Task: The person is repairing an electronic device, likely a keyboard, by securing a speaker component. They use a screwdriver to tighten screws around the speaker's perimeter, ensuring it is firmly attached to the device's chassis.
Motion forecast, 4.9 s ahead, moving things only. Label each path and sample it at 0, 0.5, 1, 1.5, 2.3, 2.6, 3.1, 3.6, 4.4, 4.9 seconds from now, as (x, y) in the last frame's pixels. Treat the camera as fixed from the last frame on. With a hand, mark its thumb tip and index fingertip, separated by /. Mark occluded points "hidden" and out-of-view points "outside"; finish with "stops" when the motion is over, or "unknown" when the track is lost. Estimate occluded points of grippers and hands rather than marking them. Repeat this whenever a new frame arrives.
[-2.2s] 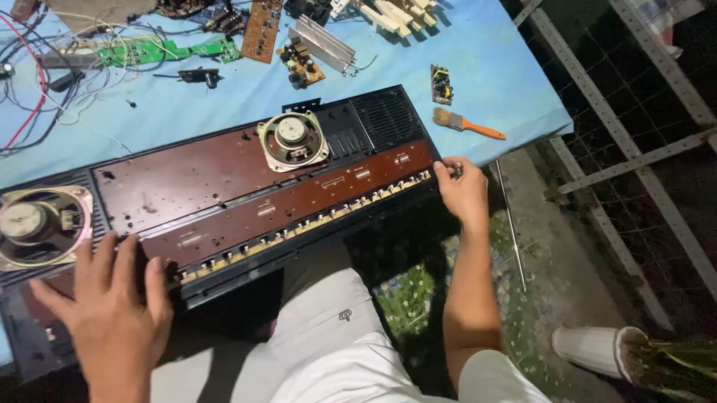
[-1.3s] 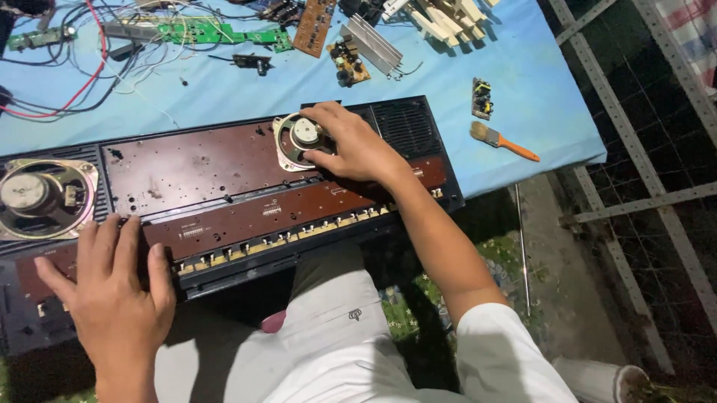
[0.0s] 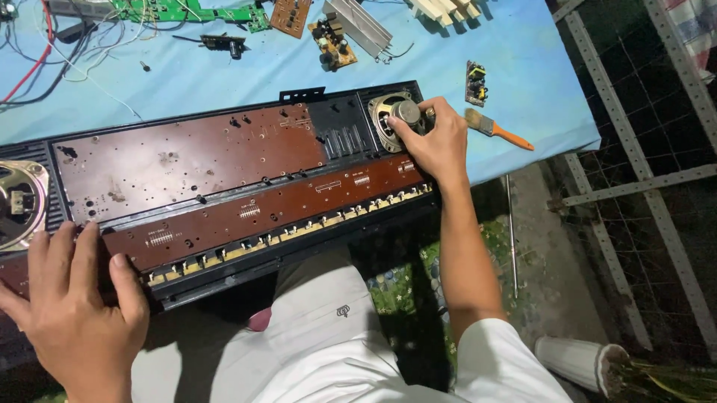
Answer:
black keyboard chassis with brown circuit boards: (196, 196) (196, 196) (214, 189) (210, 201) (221, 198) stops
clear-handled screwdriver: hidden hidden (461, 160) (451, 165) hidden hidden hidden (485, 121) hidden hidden
left hand: (109, 260)/(90, 228) (113, 262)/(89, 230) (123, 259)/(99, 232) (156, 251)/(140, 227) (381, 170)/(374, 134) (393, 176)/(384, 144) (394, 175)/(389, 137) (394, 176)/(389, 137) (399, 173)/(390, 128) (400, 175)/(390, 128)
right hand: (392, 120)/(420, 115) (448, 142)/(466, 138) (447, 153)/(451, 157) (436, 158)/(441, 157) (404, 125)/(416, 103) (403, 123)/(414, 99) (403, 124)/(414, 100) (456, 112)/(469, 97) (407, 130)/(422, 101) (410, 130)/(424, 101)

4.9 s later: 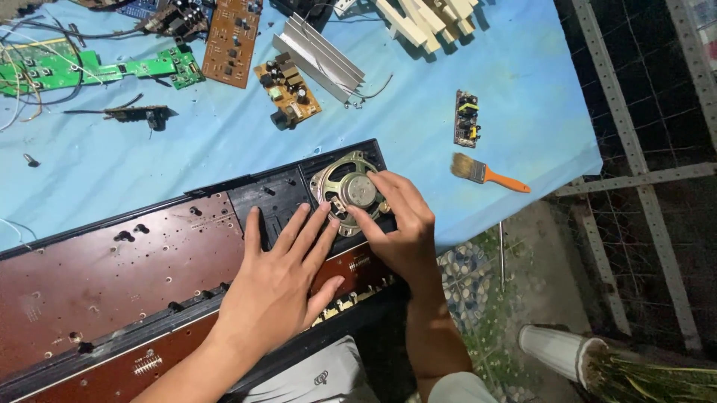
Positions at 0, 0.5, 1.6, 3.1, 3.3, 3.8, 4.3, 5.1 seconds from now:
small metal screw: hidden hidden hidden (344, 104) (344, 104) (346, 99) (345, 99) (359, 140)
right hand: (356, 209)/(371, 177) (357, 210)/(371, 176) (355, 213)/(373, 180) (354, 106)/(354, 98) (357, 101)/(355, 95) (357, 100)/(349, 88) (350, 101)/(348, 92) (362, 143)/(360, 141)

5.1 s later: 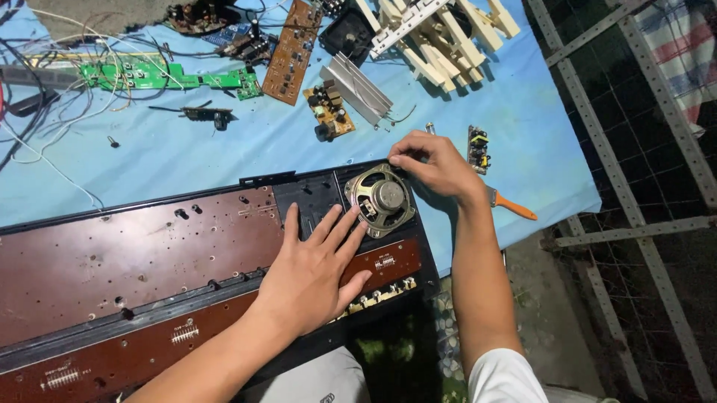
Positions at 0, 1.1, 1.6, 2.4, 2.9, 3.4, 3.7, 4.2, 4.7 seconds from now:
clear-handled screwdriver: (431, 132) (431, 132) (431, 132) (431, 132) (436, 150) (443, 142) (487, 115) (441, 127) (428, 138)
right hand: (394, 161)/(392, 160) (392, 167)/(398, 166) (394, 167)/(398, 163) (387, 161)/(401, 163) (436, 172)/(443, 153) (449, 159)/(453, 151) (468, 136)/(528, 89) (424, 140)/(481, 91) (411, 147)/(459, 107)

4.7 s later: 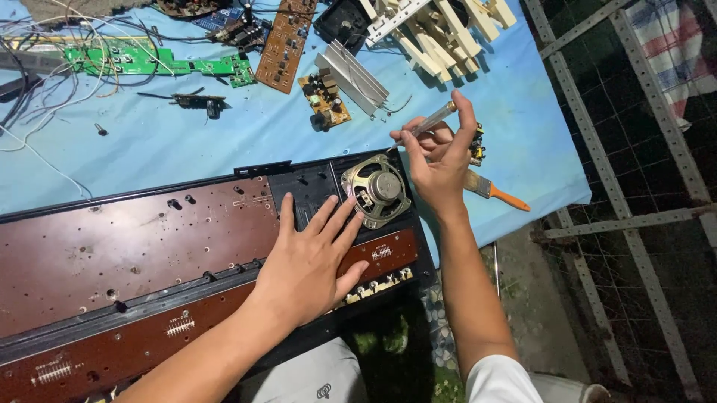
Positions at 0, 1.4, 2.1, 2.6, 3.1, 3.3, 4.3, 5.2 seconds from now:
clear-handled screwdriver: (423, 127) (421, 131) (420, 130) (418, 131) (417, 132) (416, 133) (409, 127) (384, 104)
right hand: (407, 136)/(455, 94) (400, 141)/(449, 107) (410, 132)/(438, 97) (412, 122)/(430, 100) (410, 123)/(425, 84) (408, 132)/(421, 90) (399, 124)/(411, 89) (368, 113)/(377, 105)

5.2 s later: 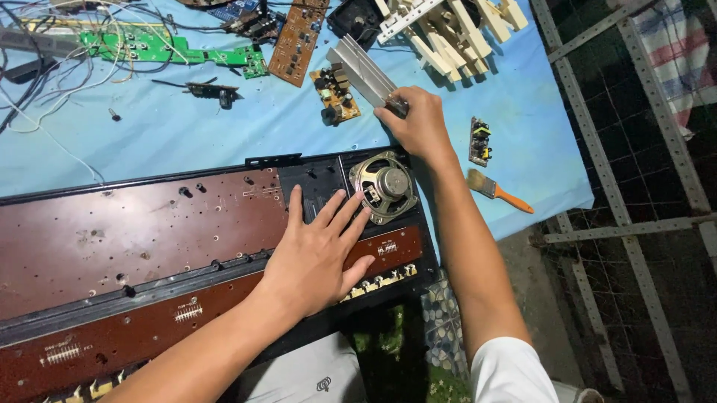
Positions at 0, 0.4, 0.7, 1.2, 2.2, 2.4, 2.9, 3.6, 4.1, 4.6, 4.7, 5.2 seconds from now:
clear-handled screwdriver: (397, 104) (397, 112) (397, 109) (378, 156) (362, 162) (362, 160) (364, 164) (362, 169) (362, 172) (371, 158) stops
small metal screw: hidden hidden (384, 115) (367, 165) (353, 171) (352, 171) (352, 173) (350, 178) (344, 180) hidden hidden hidden
left hand: (371, 258)/(365, 212) (369, 258)/(364, 212) (369, 256)/(363, 211) (369, 256)/(362, 211) (369, 256)/(362, 212) (369, 256)/(363, 212) (367, 255)/(362, 213) (368, 255)/(361, 211) (368, 255)/(362, 211) (368, 256)/(362, 212) (370, 256)/(362, 210) (369, 259)/(352, 205)
right hand: (380, 113)/(389, 105) (383, 121)/(394, 119) (389, 117)/(392, 114) (378, 167)/(372, 163) (362, 172)/(365, 170) (362, 172)/(364, 169) (361, 176)/(362, 169) (361, 180)/(358, 175) (355, 181)/(352, 176) (374, 162)/(361, 155) (375, 164)/(364, 158) (375, 171)/(368, 164)

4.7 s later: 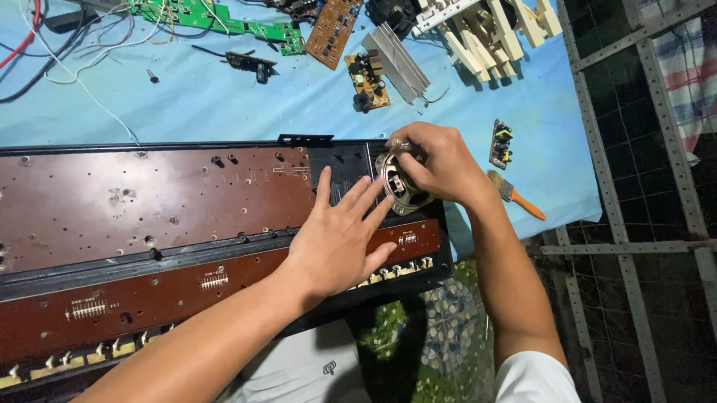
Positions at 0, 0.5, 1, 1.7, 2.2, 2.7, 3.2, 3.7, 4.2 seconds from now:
right hand: (405, 153)/(394, 146) (404, 160)/(398, 152) (396, 164)/(393, 154) (386, 164)/(385, 157) (395, 156)/(391, 152) (394, 156)/(394, 148) (392, 163)/(392, 159) stops

